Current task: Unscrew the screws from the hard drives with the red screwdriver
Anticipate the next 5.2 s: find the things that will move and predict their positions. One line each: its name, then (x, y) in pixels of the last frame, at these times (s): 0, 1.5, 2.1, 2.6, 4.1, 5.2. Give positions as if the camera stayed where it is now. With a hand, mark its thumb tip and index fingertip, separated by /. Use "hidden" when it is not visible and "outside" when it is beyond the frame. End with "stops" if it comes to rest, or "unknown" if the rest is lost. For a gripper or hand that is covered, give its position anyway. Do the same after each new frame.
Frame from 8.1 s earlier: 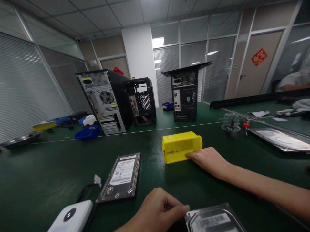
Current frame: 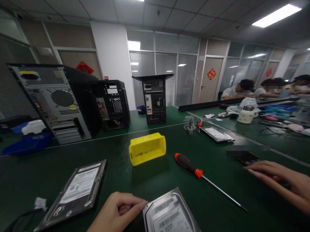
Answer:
red and black screwdriver: (199, 173) (143, 151) (142, 155) (141, 155) (138, 164) (128, 168)
left hand: (147, 203)/(149, 209) (139, 210)/(145, 209) (140, 207)/(146, 210) (141, 206)/(146, 213) (146, 205)/(148, 208) (137, 212)/(148, 208)
right hand: (247, 173)/(236, 168) (138, 130)/(134, 116) (137, 134)/(133, 121) (136, 136)/(133, 121) (127, 159)/(121, 130) (115, 151)/(93, 149)

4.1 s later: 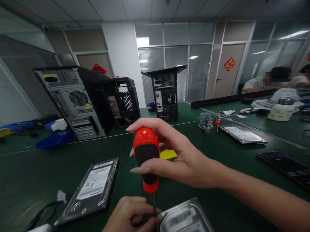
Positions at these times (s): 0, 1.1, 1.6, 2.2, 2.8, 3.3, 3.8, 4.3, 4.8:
red and black screwdriver: (150, 177) (137, 177) (150, 175) (152, 176) (153, 178) (151, 181) (153, 177) (155, 187) (152, 178)
left hand: (159, 217)/(161, 219) (149, 224)/(161, 220) (154, 223)/(163, 218) (158, 219)/(163, 218) (154, 217)/(159, 223) (156, 221)/(161, 214) (162, 220)/(163, 218) (156, 218)/(163, 217) (150, 221)/(162, 217)
right hand: (135, 175)/(128, 134) (120, 164)/(93, 160) (140, 161)/(108, 156) (136, 168)/(123, 157) (133, 176)/(126, 162) (121, 185)/(119, 170) (122, 182)/(133, 163) (137, 176)/(118, 185) (118, 179)/(130, 168)

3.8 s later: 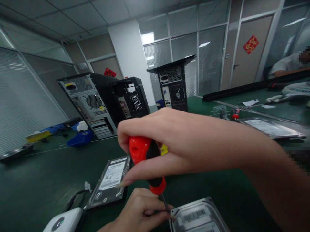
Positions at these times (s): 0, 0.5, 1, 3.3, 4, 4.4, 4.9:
red and black screwdriver: (154, 177) (155, 187) (153, 177) (144, 194) (152, 177) (158, 169) (157, 170)
left hand: (173, 215)/(175, 213) (167, 212)/(175, 212) (161, 215)/(174, 212) (141, 151)/(141, 140) (170, 215)/(173, 218) (175, 216)/(178, 217) (172, 213)/(176, 214)
right hand: (122, 181)/(135, 162) (135, 176)/(120, 184) (118, 179)/(132, 167) (123, 184)/(121, 166) (128, 167)/(133, 160) (136, 164)/(139, 152) (125, 172)/(138, 150)

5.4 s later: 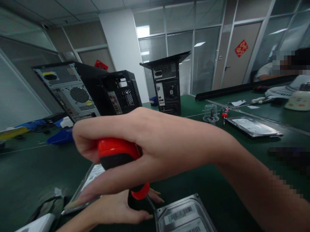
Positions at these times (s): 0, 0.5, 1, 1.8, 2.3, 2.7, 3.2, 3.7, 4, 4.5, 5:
red and black screwdriver: (134, 180) (132, 176) (134, 174) (113, 189) (116, 185) (115, 182) (128, 178) (125, 174) (127, 172) (128, 172) (132, 176)
left hand: (149, 223)/(158, 202) (156, 221)/(159, 211) (158, 209)/(163, 175) (149, 224)/(158, 171) (155, 224)/(163, 173) (153, 226)/(160, 180) (154, 220)/(163, 190) (150, 221)/(158, 204) (145, 218)/(160, 187) (146, 214)/(162, 188) (147, 217)/(154, 215)
right hand: (86, 196)/(96, 168) (92, 169)/(105, 164) (88, 164)/(103, 167) unknown

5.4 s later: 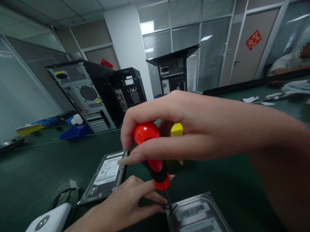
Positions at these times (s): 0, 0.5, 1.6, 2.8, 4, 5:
left hand: (166, 212)/(171, 212) (163, 209)/(168, 209) (160, 211)/(173, 187) (157, 211)/(160, 204) (158, 210)/(164, 202) (165, 209)/(168, 197)

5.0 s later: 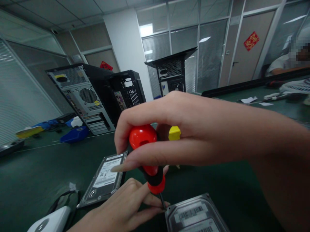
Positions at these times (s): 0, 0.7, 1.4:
left hand: (164, 210)/(167, 199) (171, 219)/(171, 205) (167, 210)/(168, 204)
right hand: (116, 160)/(126, 163) (114, 188)/(132, 161) unknown

